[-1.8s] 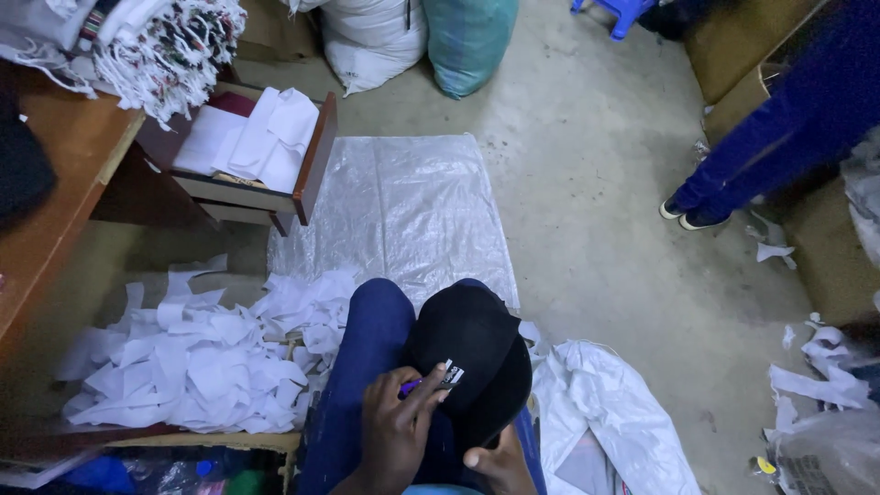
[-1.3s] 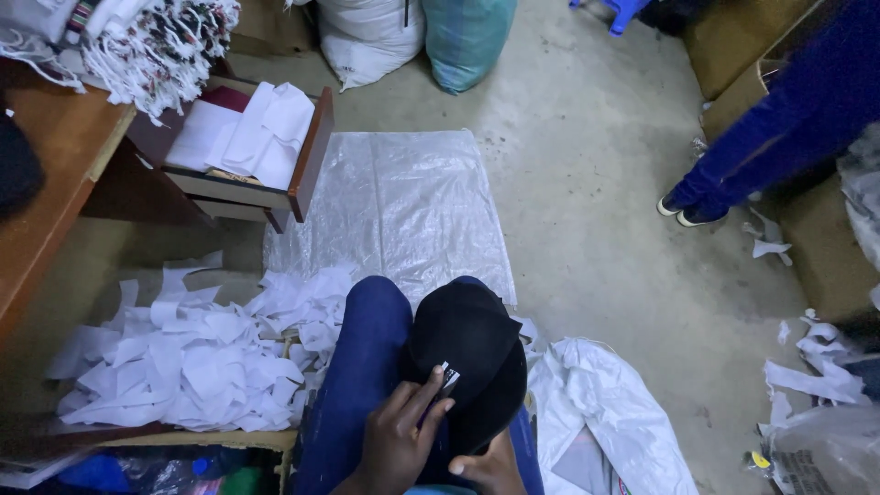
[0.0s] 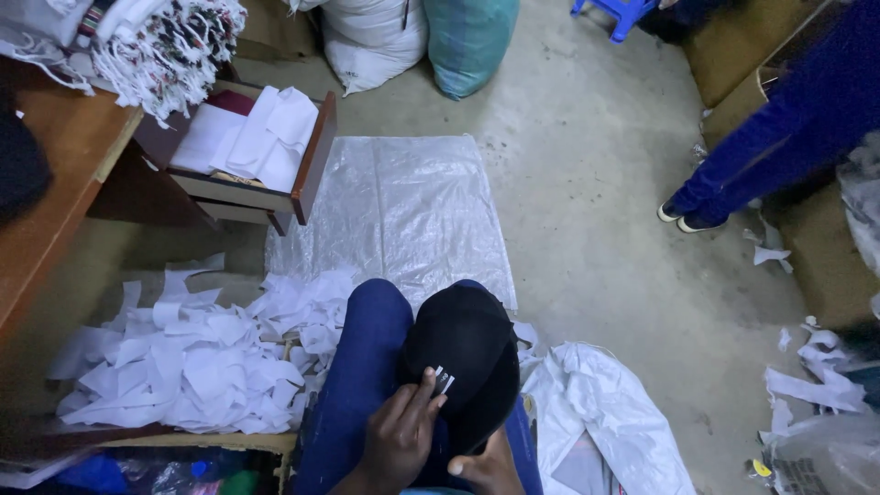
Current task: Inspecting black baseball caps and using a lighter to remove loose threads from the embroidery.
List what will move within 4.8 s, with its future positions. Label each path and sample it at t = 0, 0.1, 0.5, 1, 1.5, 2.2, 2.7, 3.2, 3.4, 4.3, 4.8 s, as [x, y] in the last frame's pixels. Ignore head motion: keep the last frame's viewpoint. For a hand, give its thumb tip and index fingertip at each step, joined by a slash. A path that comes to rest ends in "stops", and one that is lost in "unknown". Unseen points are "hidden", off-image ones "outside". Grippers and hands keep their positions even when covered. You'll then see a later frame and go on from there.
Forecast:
black baseball cap with white logo: [462, 360] [461, 359] [462, 359] [461, 360] [466, 359] [298, 348] outside hidden hidden hidden hidden
black baseball cap with white logo: hidden hidden hidden hidden hidden [448, 339] [448, 339] [471, 369] [475, 394] [490, 389] [489, 390]
purple thread snips: hidden hidden hidden [416, 455] [321, 411] [205, 358] hidden hidden hidden hidden hidden
left hand: [434, 401]/[431, 371] [435, 399]/[432, 372] [435, 398]/[433, 371] [443, 429]/[470, 407] [379, 361]/[371, 323] [234, 354]/[243, 341] [186, 482]/[180, 481] [390, 363]/[400, 365] [433, 366]/[442, 364] [464, 393]/[476, 370] [471, 402]/[482, 380]
right hand: [446, 464]/[483, 378] [444, 466]/[482, 378] [446, 460]/[481, 375] [501, 418]/[481, 383] [497, 415]/[494, 374] [448, 414]/[451, 377] [452, 397]/[461, 351] [494, 426]/[486, 403] [502, 454]/[496, 431] [502, 385]/[501, 381] [505, 382]/[500, 380]

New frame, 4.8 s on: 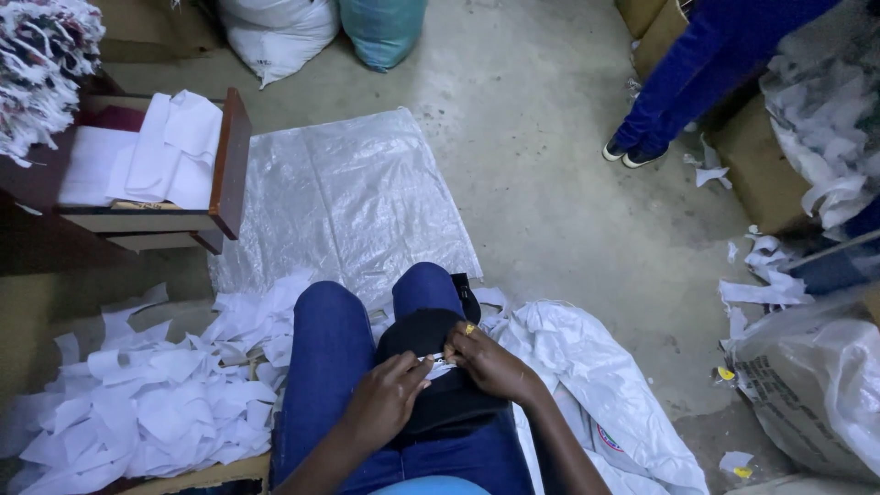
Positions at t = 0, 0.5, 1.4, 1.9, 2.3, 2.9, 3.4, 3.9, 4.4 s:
black baseball cap with white logo: [437, 371] [440, 372] [443, 362] [409, 331] [421, 331] [389, 324] [433, 325] [427, 341] [426, 340]
purple thread snips: hidden hidden [420, 402] [427, 431] [383, 440] [402, 441] [417, 442] hidden hidden
left hand: [424, 386]/[431, 362] [416, 381]/[425, 358] [437, 421]/[440, 395] [425, 412]/[425, 381] [403, 410]/[403, 393] [353, 387]/[351, 378] [447, 433]/[442, 393] [412, 387]/[402, 350] [414, 385]/[400, 351]
right hand: [456, 357]/[450, 356] [465, 343]/[465, 348] [513, 324]/[516, 315] [459, 388]/[439, 359] [450, 352]/[432, 345] [483, 341]/[489, 325] [472, 391]/[454, 340] [465, 410]/[464, 344] [458, 420]/[466, 347]

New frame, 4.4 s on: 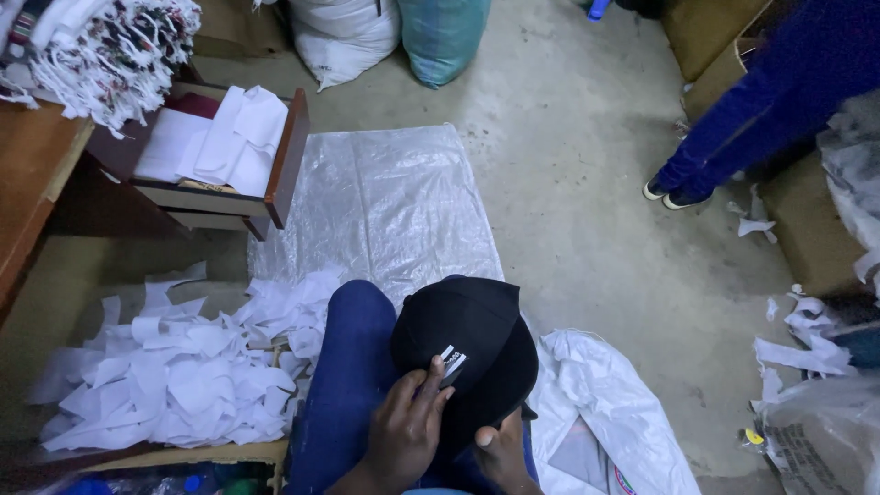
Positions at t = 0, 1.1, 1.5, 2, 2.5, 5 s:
right hand: [487, 437]/[496, 366] [486, 438]/[490, 364] [486, 431]/[485, 369] [469, 433]/[490, 364] [452, 439]/[484, 365] unknown

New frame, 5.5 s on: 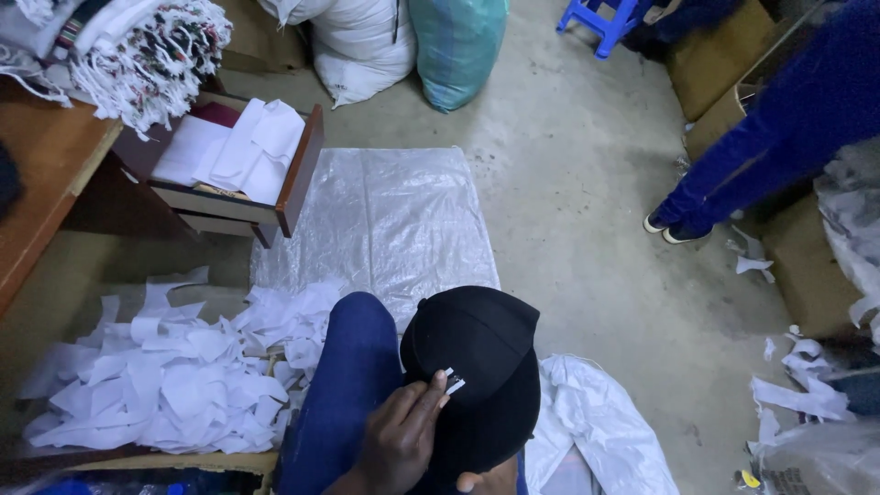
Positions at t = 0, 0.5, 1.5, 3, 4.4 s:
left hand: [439, 400]/[442, 372] [441, 411]/[444, 381] [424, 413]/[444, 381] [434, 414]/[442, 387] [433, 411]/[431, 380]

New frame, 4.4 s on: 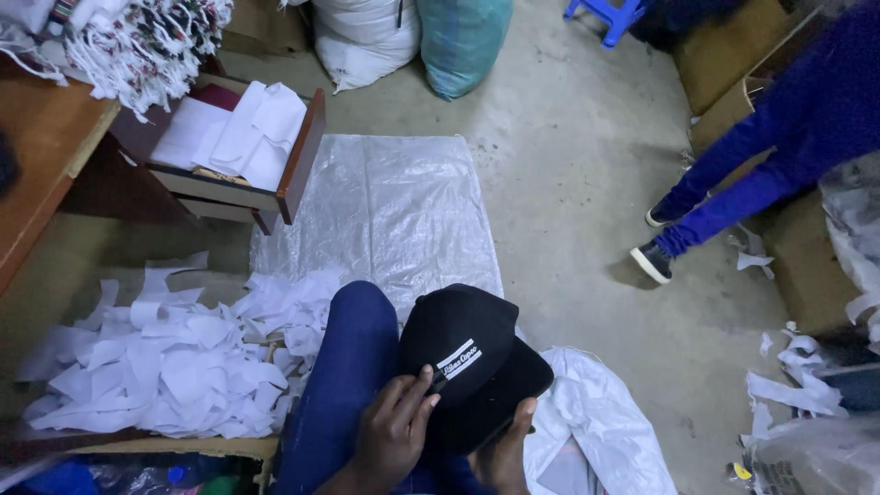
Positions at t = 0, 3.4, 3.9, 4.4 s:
purple lighter: hidden [235, 306] [399, 384] [405, 364]
left hand: [432, 401]/[430, 371] [229, 317]/[238, 304] [393, 362]/[403, 407] [389, 370]/[423, 370]

